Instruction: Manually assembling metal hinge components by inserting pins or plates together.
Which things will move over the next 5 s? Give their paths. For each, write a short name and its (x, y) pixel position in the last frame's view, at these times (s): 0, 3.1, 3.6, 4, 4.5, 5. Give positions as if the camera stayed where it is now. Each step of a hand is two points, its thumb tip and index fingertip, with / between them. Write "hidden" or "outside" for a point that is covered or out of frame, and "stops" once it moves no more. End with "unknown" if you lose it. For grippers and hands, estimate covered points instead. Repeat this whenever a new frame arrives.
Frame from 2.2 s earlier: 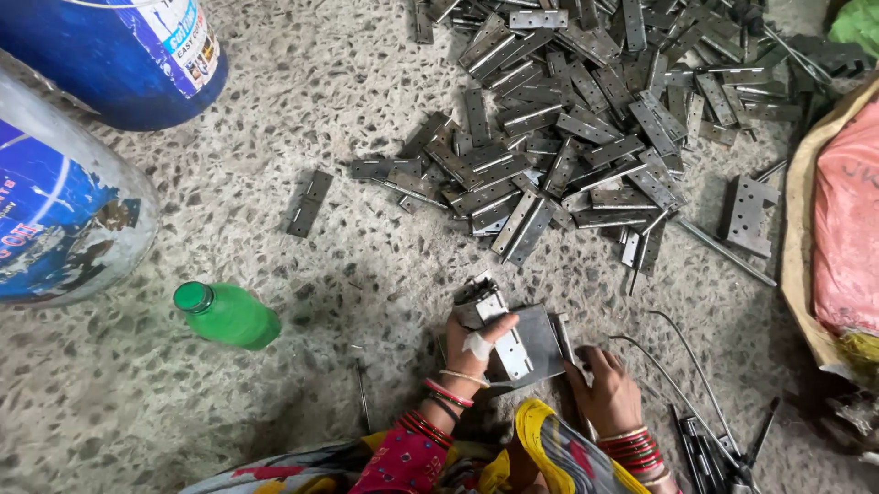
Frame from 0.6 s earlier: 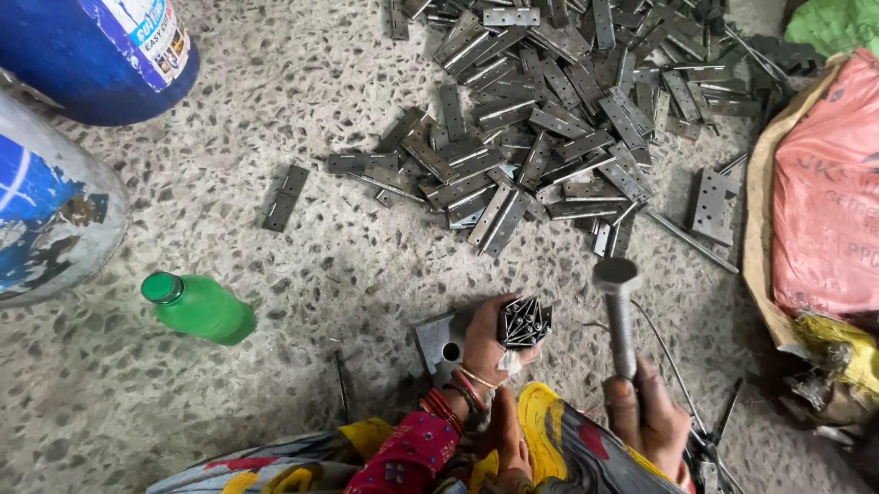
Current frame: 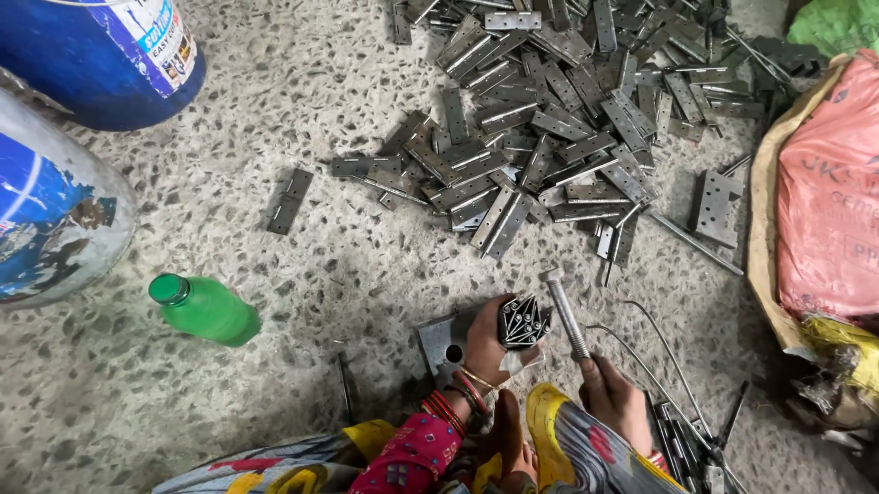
large steel bolt used as a hammer: (569, 322) hidden (551, 354) stops
shallow green basin: hidden outside outside outside (41, 409) (41, 409)
left hand: (543, 347)/(518, 299) outside (55, 472)/(12, 462) (80, 418)/(24, 409) (400, 374)/(393, 320) (429, 392)/(429, 355)

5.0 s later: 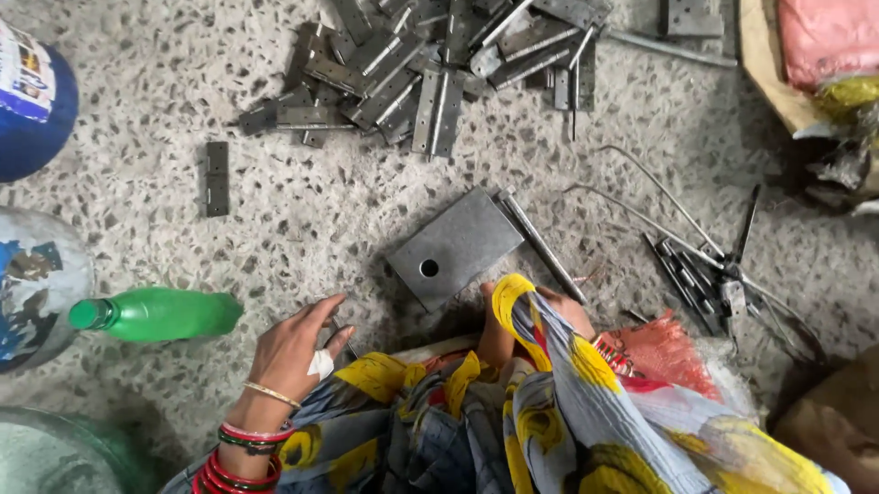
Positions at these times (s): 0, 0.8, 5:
left hand: (351, 332)/(341, 297) (359, 335)/(349, 298) outside
right hand: (536, 313)/(536, 296) (521, 314)/(516, 294) unknown

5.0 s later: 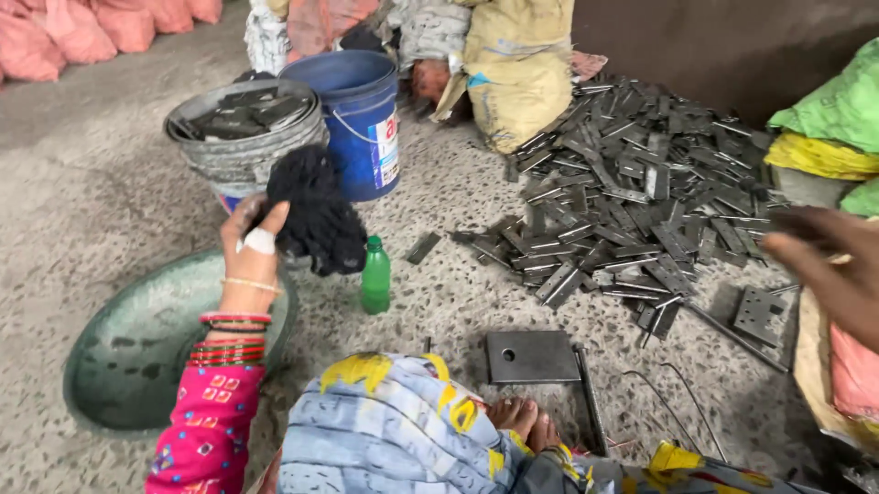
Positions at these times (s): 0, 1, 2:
black rag: (315, 209) (677, 294) (696, 266)
left hand: (285, 213)/(276, 204) (712, 261)/(719, 230) (724, 256)/(720, 263)

